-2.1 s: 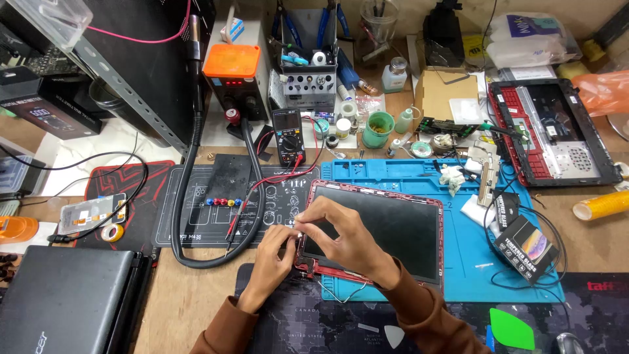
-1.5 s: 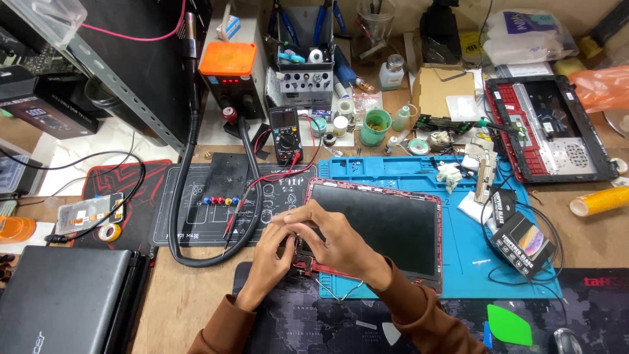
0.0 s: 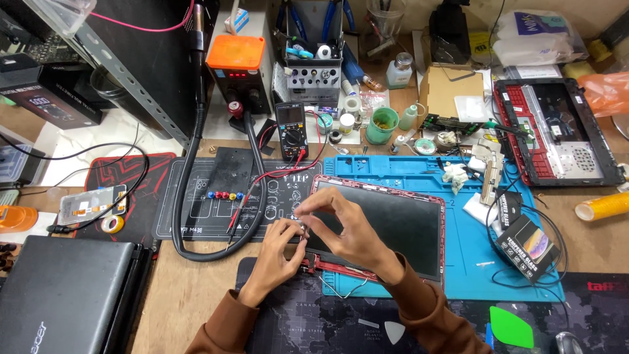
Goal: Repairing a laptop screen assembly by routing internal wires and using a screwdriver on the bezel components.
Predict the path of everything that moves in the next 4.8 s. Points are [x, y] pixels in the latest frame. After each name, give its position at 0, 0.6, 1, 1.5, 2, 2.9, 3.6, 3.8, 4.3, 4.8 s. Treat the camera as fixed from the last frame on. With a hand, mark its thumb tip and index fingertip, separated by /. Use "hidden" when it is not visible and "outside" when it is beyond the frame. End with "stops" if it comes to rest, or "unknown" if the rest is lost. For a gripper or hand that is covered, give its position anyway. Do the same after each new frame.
black precision screwdriver: [300, 220] [299, 222] [298, 222] [297, 220] [298, 218] [314, 202] [368, 171] [408, 161] [431, 178] [427, 186]
left hand: [304, 239]/[305, 241] [303, 243]/[307, 234] [304, 243]/[304, 240] [305, 244]/[304, 241] [305, 240]/[302, 237] [303, 232]/[300, 229] [298, 228]/[301, 231] [298, 228]/[300, 235] [307, 219]/[309, 218] [330, 199]/[334, 197]
right hand: [305, 219]/[302, 210] [291, 234]/[298, 225] [295, 230]/[293, 222] [294, 232]/[290, 216] [300, 224]/[297, 207] [315, 210]/[319, 189] [375, 167]/[389, 144] [414, 154]/[431, 132] [438, 186]/[425, 174] [417, 202]/[421, 187]

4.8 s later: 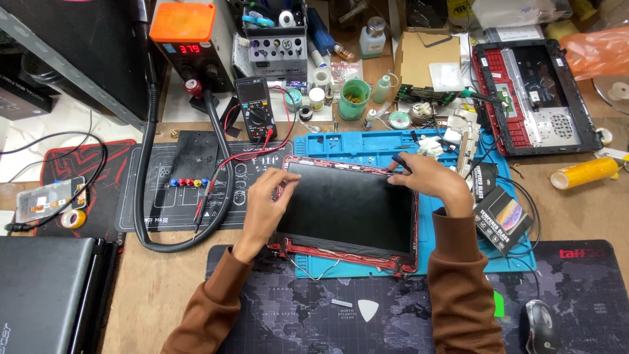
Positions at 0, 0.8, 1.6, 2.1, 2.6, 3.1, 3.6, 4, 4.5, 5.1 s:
left hand: [297, 182]/[301, 179] [313, 160]/[311, 161] [326, 147]/[324, 148] [334, 148]/[334, 149] [324, 139]/[330, 140] [328, 148]/[333, 151] [321, 144]/[326, 145] [326, 146]/[333, 153] [323, 143]/[328, 148] [319, 144]/[324, 147]

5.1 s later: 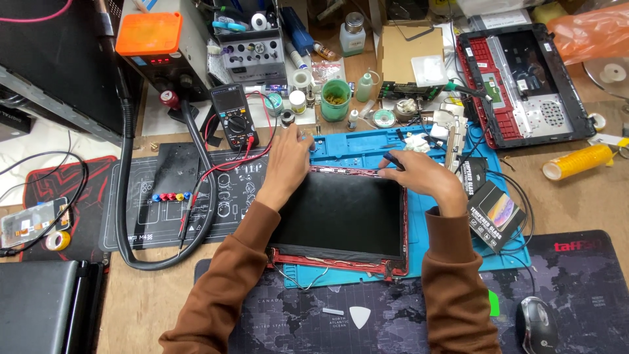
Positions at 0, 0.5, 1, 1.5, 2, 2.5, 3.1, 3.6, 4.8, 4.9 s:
left hand: [304, 148]/[309, 151] [304, 147]/[312, 143] [311, 149]/[317, 151] [305, 146]/[312, 144] [304, 145]/[311, 145] [310, 147]/[318, 147] [308, 147]/[317, 147] [284, 167]/[291, 158] [285, 160]/[289, 146] [276, 170]/[276, 155]

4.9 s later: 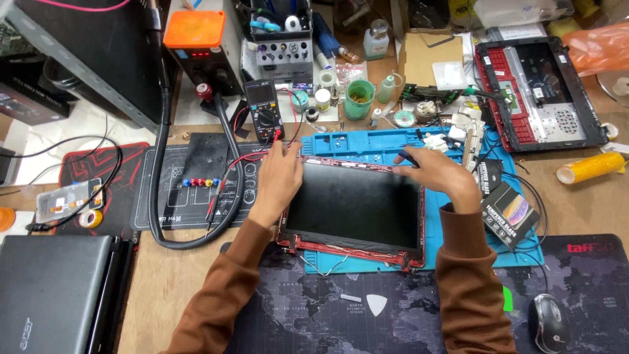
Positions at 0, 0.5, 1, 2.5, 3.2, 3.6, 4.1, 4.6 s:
red-framed laptop screen assembly: [353, 209] [353, 209] [354, 207] [296, 236] [301, 233] stops
black precision screwdriver: [408, 158] [422, 176] [428, 188] [309, 149] [369, 138] [388, 141] [388, 141] [382, 133]
left hand: [299, 161]/[301, 147] [290, 184]/[288, 166] [295, 185]/[292, 164] [257, 287]/[271, 273] [312, 190]/[317, 171] [364, 158]/[373, 143] [375, 156]/[384, 144] [371, 156]/[377, 143]
right hand: [391, 172]/[400, 155] [411, 186]/[418, 172] [413, 194]/[429, 185] [297, 160]/[305, 151] [370, 132]/[395, 93] [389, 138]/[408, 119] [391, 138]/[410, 119] [380, 132]/[397, 110]

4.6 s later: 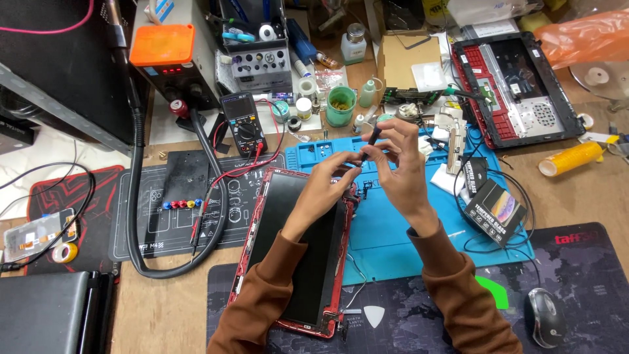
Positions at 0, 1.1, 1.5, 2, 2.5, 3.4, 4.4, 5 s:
black precision screwdriver: [369, 147] [370, 151] [370, 157] [363, 162] [360, 161] [367, 156] [365, 163] [368, 161]
left hand: [359, 168]/[364, 154] [363, 172]/[370, 157] [365, 166]/[376, 162] [372, 174]/[370, 162] [369, 175]/[375, 167] [369, 171]/[373, 161] [370, 184]/[360, 165] [332, 191]/[330, 184]
right hand: [367, 145]/[382, 123] [362, 153]/[382, 131] [370, 153]/[379, 141] [361, 160]/[373, 152] [363, 161]/[369, 150] [368, 154]/[378, 142] [369, 159]/[374, 143] [372, 160]/[387, 137]

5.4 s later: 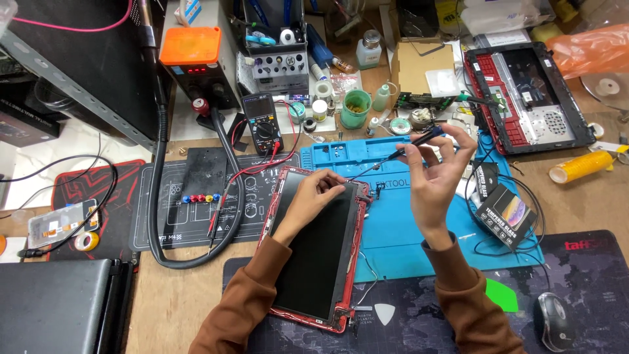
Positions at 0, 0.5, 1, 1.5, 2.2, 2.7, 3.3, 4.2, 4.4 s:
black precision screwdriver: [398, 153] [405, 150] [420, 145] [420, 142] [432, 138] [445, 139] [435, 151] [334, 144] [306, 147]
left hand: [344, 189]/[344, 180] [345, 179]/[345, 176] [353, 169]/[353, 165] [351, 168]/[351, 167] [336, 156]/[338, 154] [340, 158]/[339, 157] [340, 153]/[340, 150] [273, 178]/[279, 162] [274, 181]/[279, 163]
right hand: [410, 145]/[443, 125] [422, 139]/[457, 124] [437, 136]/[476, 124] [438, 133]/[475, 120] [458, 130]/[498, 123] [474, 128]/[520, 123] [459, 140]/[505, 129] [340, 136]/[368, 115] [306, 143]/[325, 119]

